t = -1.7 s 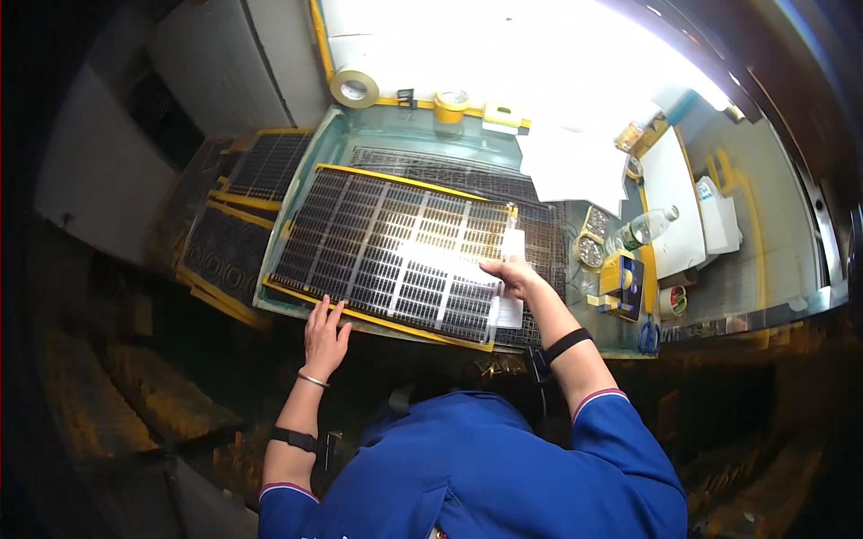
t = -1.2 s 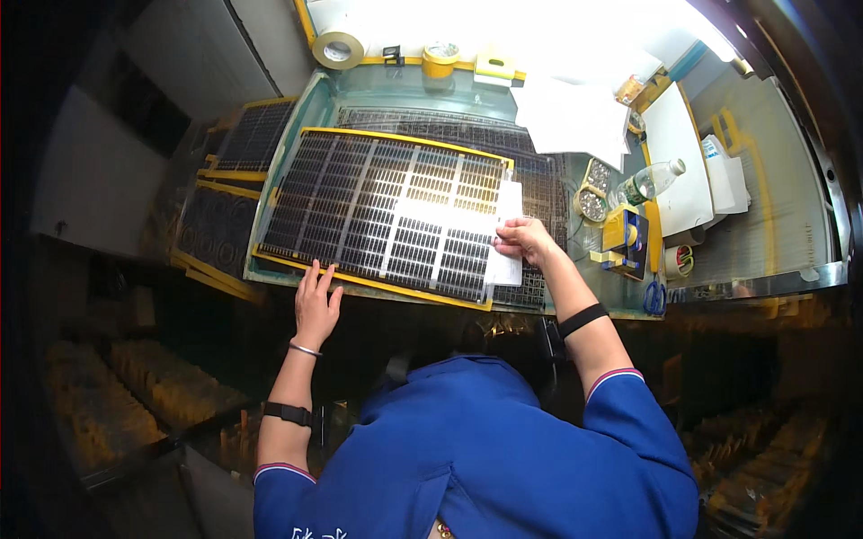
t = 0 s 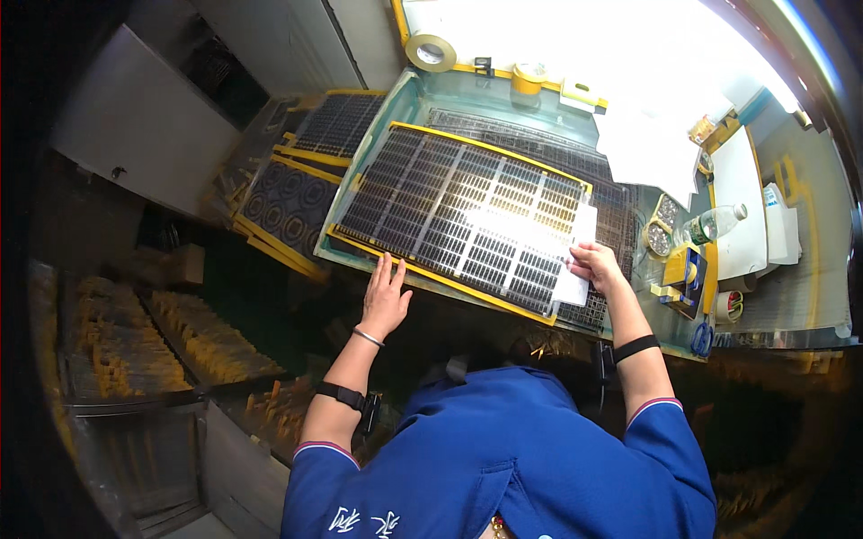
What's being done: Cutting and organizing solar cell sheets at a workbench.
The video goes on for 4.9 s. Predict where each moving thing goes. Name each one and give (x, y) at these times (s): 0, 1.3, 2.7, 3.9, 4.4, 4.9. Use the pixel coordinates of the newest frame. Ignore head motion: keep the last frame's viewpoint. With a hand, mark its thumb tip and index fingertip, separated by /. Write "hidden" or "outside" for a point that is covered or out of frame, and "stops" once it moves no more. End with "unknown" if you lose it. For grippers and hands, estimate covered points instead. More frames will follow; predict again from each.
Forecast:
clear film sheets with black grid pattern: (462, 216) (533, 175) (547, 167) (522, 188) (528, 183) (530, 186)
yellow-edged plastic sleeve with paper inside: (461, 224) (461, 224) (447, 224) (389, 252) (391, 251) (381, 272)
left hand: (408, 293)/(401, 261) (400, 279)/(403, 282) (514, 279)/(518, 285) (370, 349)/(377, 343) (375, 346)/(379, 336) (349, 355)/(347, 341)
right hand: (573, 250)/(573, 248) (600, 248)/(600, 235) (625, 244)/(621, 235) (604, 242)/(599, 238) (609, 242)/(604, 241) (611, 246)/(606, 239)

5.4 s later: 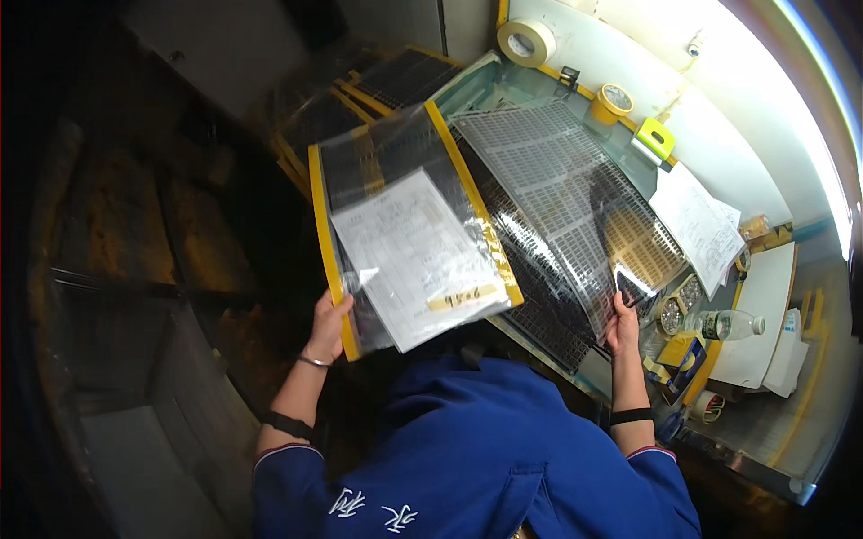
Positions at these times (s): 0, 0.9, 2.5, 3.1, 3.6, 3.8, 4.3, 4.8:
clear film sheets with black grid pattern: (577, 209) (587, 209) (425, 136) (518, 186) (544, 237) (546, 244) (553, 264) (525, 264)
yellow-edged plastic sleeve with paper inside: (407, 232) (327, 123) (341, 133) stops
printed form in clear cover: (699, 226) (699, 226) (699, 226) (699, 226) (699, 226) (699, 226) (700, 225) (689, 242)
left hand: (353, 295)/(356, 286) (300, 179)/(301, 176) (303, 109)/(305, 117) (369, 123)/(374, 125) (579, 181)/(578, 180) (619, 204)/(624, 197) (643, 203)/(645, 202) (616, 248)/(629, 250)
right hand: (620, 293)/(618, 283) (606, 341)/(605, 329) (557, 292)/(568, 280) (599, 323)/(602, 310) (573, 314)/(575, 306) (567, 313)/(569, 305) (560, 311)/(560, 305) (563, 319)/(567, 309)

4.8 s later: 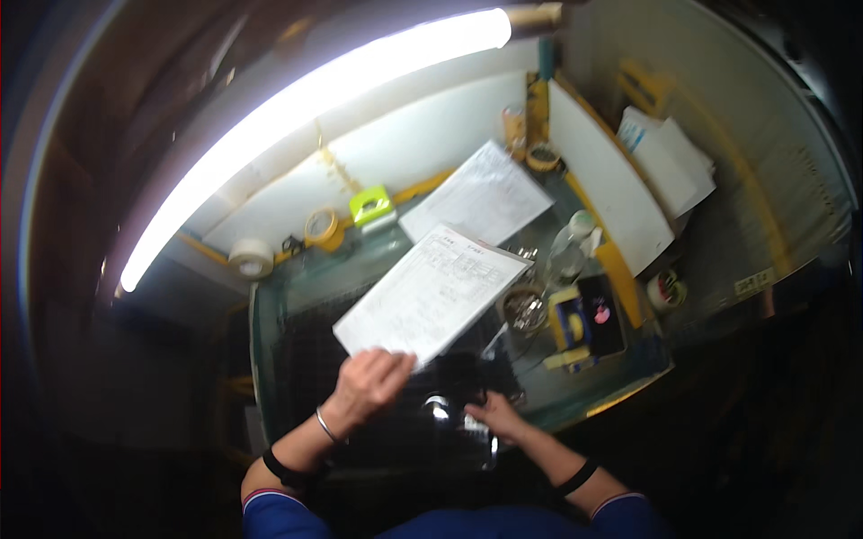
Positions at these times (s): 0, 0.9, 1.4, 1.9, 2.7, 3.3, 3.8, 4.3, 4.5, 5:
clear film sheets with black grid pattern: (398, 411) (385, 387) (389, 384) (409, 384) (401, 391) (406, 388) (393, 378) (362, 387) (340, 398) (312, 395)
printed form in clear cover: (431, 296) (397, 392) (401, 387) (479, 183) (504, 211) stops
printed form in clear cover: (479, 199) (479, 199) (479, 199) (479, 199) (449, 209) (454, 201) (318, 257) (367, 378) (350, 383) (334, 410)
left hand: (405, 364)/(412, 354) (365, 426)/(345, 406) (348, 413)/(347, 406) (397, 221)/(403, 212) (423, 234)/(423, 226) (427, 232)/(427, 236) (310, 323)/(312, 325) (379, 503)/(397, 504) (293, 489)/(301, 497) (368, 509)/(381, 509)
right hand: (468, 407)/(465, 393) (474, 403)/(473, 389) (471, 402)/(468, 391) (464, 407)/(459, 396) (463, 408)/(457, 398) (462, 410)/(457, 400) (470, 401)/(466, 389) (454, 422)/(453, 403) (442, 437)/(438, 422) (420, 435)/(416, 421)

